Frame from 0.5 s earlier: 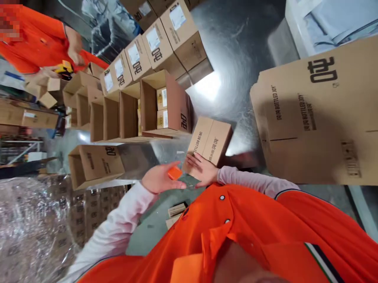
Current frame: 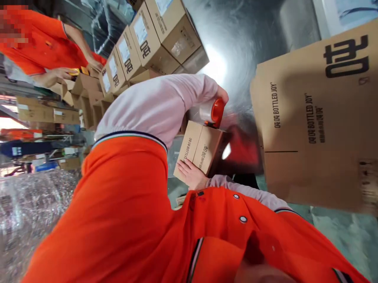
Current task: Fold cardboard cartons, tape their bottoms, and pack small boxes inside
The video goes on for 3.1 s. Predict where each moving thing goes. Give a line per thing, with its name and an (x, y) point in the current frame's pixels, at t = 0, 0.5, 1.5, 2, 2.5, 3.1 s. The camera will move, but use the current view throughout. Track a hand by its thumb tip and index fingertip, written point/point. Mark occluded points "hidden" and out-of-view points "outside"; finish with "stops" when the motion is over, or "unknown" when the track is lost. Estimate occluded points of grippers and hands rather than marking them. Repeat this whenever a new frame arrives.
brown cardboard carton: (200, 151) (198, 154) (193, 156) (192, 46) stops
brown cardboard carton: (159, 106) (159, 106) (159, 106) (159, 106) (184, 144) (193, 140)
orange tape dispenser: (178, 165) (193, 149) (199, 183) hidden hidden (176, 189)
right hand: (184, 184)/(177, 171) (187, 178)/(194, 174) (193, 116)/(216, 115) (150, 78)/(156, 71) (163, 159)/(167, 153) (175, 165)/(182, 146)

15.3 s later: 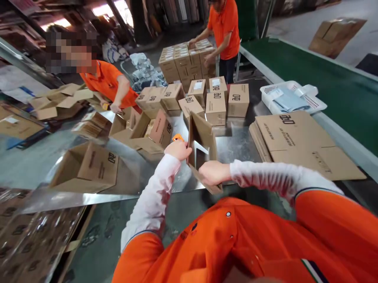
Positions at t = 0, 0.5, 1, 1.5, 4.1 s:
brown cardboard carton: (204, 151) (208, 159) (212, 155) (212, 155) (214, 160)
orange tape dispenser: (178, 139) (174, 155) (190, 155) (180, 156) (215, 141)
left hand: (188, 148)/(186, 150) (185, 160)/(186, 160) (203, 164)/(200, 164) (195, 164)/(193, 159) (219, 148)/(212, 138)
right hand: (203, 180)/(204, 176) (199, 153)/(204, 147) (209, 170)/(213, 161) (203, 187)/(195, 163) (206, 131)/(216, 134)

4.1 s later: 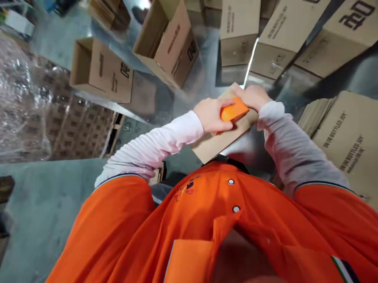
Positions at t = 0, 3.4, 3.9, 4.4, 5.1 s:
brown cardboard carton: (224, 126) (243, 23) stops
brown cardboard carton: (167, 43) (258, 110) (235, 113) (242, 120) (226, 122)
orange tape dispenser: (233, 111) hidden (179, 107) (183, 107) (188, 107)
left hand: (230, 125)/(232, 103) (239, 120)/(230, 110) (193, 118)/(193, 114) unknown
right hand: (232, 84)/(247, 94) (229, 162)/(228, 156) (200, 118)/(217, 111) (223, 138)/(230, 129) (202, 153)/(206, 123)

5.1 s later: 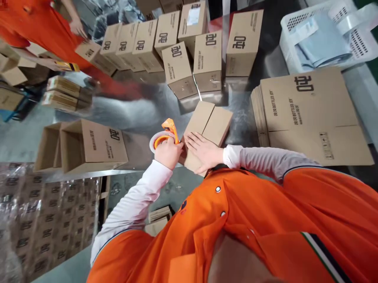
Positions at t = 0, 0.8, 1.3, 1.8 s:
orange tape dispenser: (165, 137) (167, 127) (184, 118) (202, 108)
left hand: (181, 149)/(180, 146) (171, 139)/(171, 127) unknown
right hand: (195, 168)/(185, 141) (198, 172)/(183, 145) (184, 157)/(176, 153) (193, 162)/(178, 148)

